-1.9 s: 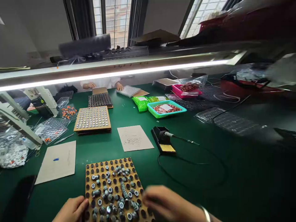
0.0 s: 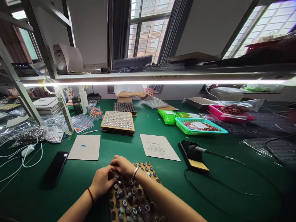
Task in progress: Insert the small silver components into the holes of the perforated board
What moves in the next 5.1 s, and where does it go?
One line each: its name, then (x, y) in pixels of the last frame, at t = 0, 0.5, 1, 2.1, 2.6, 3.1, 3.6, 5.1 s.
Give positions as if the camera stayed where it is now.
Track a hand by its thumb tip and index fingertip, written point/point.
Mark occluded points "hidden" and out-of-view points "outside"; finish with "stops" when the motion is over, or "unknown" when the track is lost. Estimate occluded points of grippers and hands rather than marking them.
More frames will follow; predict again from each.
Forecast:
left hand: (114, 181)/(117, 173) (116, 180)/(117, 173) (115, 180)/(117, 173) (108, 170)/(108, 162) (110, 167)/(109, 164) (112, 165)/(109, 167) (109, 172)/(110, 171) (120, 158)/(120, 158)
right hand: (110, 168)/(111, 167) (113, 169)/(114, 169) (115, 179)/(118, 177) (115, 167)/(115, 166) (115, 165)/(115, 164) (115, 166)/(117, 166) (118, 164)/(120, 164) (121, 161)/(118, 160)

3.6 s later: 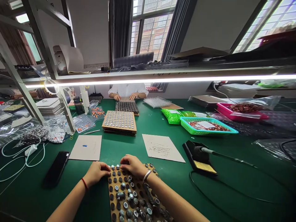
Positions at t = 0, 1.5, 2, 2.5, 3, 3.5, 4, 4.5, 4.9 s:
left hand: (110, 172)/(111, 172) (122, 159)/(121, 158) (125, 163)/(123, 164) (120, 163)/(118, 162) (109, 173)/(109, 171) (123, 184)/(122, 180) (131, 181)/(127, 179) (126, 174)/(124, 173) (117, 171)/(116, 171)
right hand: (119, 165)/(121, 165) (122, 162)/(119, 161) (124, 165)/(125, 165) (124, 165)/(125, 165) (121, 166)/(120, 166) (132, 180)/(127, 181) (133, 178)/(130, 179) (135, 162)/(134, 163) (137, 166)/(134, 170)

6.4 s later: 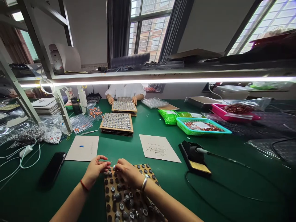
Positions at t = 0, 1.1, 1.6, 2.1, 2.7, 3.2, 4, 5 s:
brown perforated board: (132, 194) (132, 194) (134, 196) (143, 213) (149, 219) (160, 208) (160, 211) (165, 215)
left hand: (110, 162)/(106, 160) (109, 173)/(109, 172) (105, 166)/(105, 162) (106, 162)/(104, 162) outside outside (127, 196)/(120, 186) outside
right hand: (119, 171)/(116, 173) (129, 166)/(127, 167) (155, 185)/(151, 182) outside/(170, 205) (169, 183)/(164, 168) outside/(173, 215) outside outside

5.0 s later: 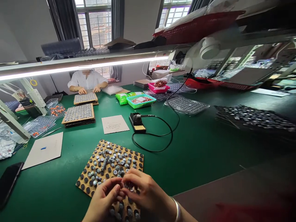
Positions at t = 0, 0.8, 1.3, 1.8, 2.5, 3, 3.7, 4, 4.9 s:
stack of small silver disc components: hidden (116, 207) (111, 206) (114, 208) (120, 220) (118, 216) (113, 213) (115, 215) (103, 213)
left hand: (120, 186)/(122, 182) (118, 211)/(118, 201) (114, 209)/(112, 201) (118, 212)/(115, 202) outside/(119, 214) (122, 220)/(119, 212) (115, 214)/(111, 205) (115, 215)/(111, 205) (105, 214)/(104, 210)
right hand: (125, 185)/(125, 185) (129, 200)/(128, 202) (141, 205)/(137, 207) (140, 206)/(135, 205) outside/(120, 218) (135, 199)/(131, 199) (136, 201)/(129, 203) (127, 218)/(120, 210) (129, 199)/(124, 203)

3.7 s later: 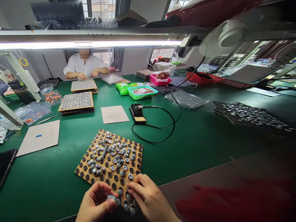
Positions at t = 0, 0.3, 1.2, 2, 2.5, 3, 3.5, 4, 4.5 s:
stack of small silver disc components: (113, 199) (115, 200) (103, 199) (103, 201) (100, 203) (99, 202) (97, 202) (100, 204) hidden
left hand: (116, 200)/(110, 191) (116, 202)/(111, 191) (106, 200)/(104, 196) (103, 203)/(103, 202) (101, 203)/(99, 204) (97, 202)/(97, 201) (97, 201)/(97, 201) (97, 201)/(99, 203) (91, 197)/(91, 197)
right hand: (134, 187)/(127, 189) (126, 203)/(120, 196) (128, 185)/(122, 188) (110, 205)/(103, 204) (118, 186)/(115, 191) (116, 190)/(114, 195) (110, 200)/(105, 198) (108, 204)/(101, 203) (110, 187)/(109, 195)

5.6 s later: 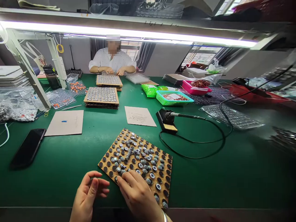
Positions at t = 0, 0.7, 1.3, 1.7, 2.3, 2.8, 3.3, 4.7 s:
left hand: (97, 178)/(100, 176) (115, 173)/(119, 170) (112, 173)/(115, 172) (106, 175)/(114, 175) (116, 174)/(113, 170) (102, 164)/(102, 165) (105, 163)/(106, 163) (103, 160)/(107, 160)
right hand: (122, 179)/(118, 183) (126, 174)/(119, 171) (125, 173)/(122, 174) (126, 173)/(121, 171) (119, 175)/(112, 170) (114, 166)/(111, 166) (112, 169)/(108, 169) (107, 175)/(105, 173)

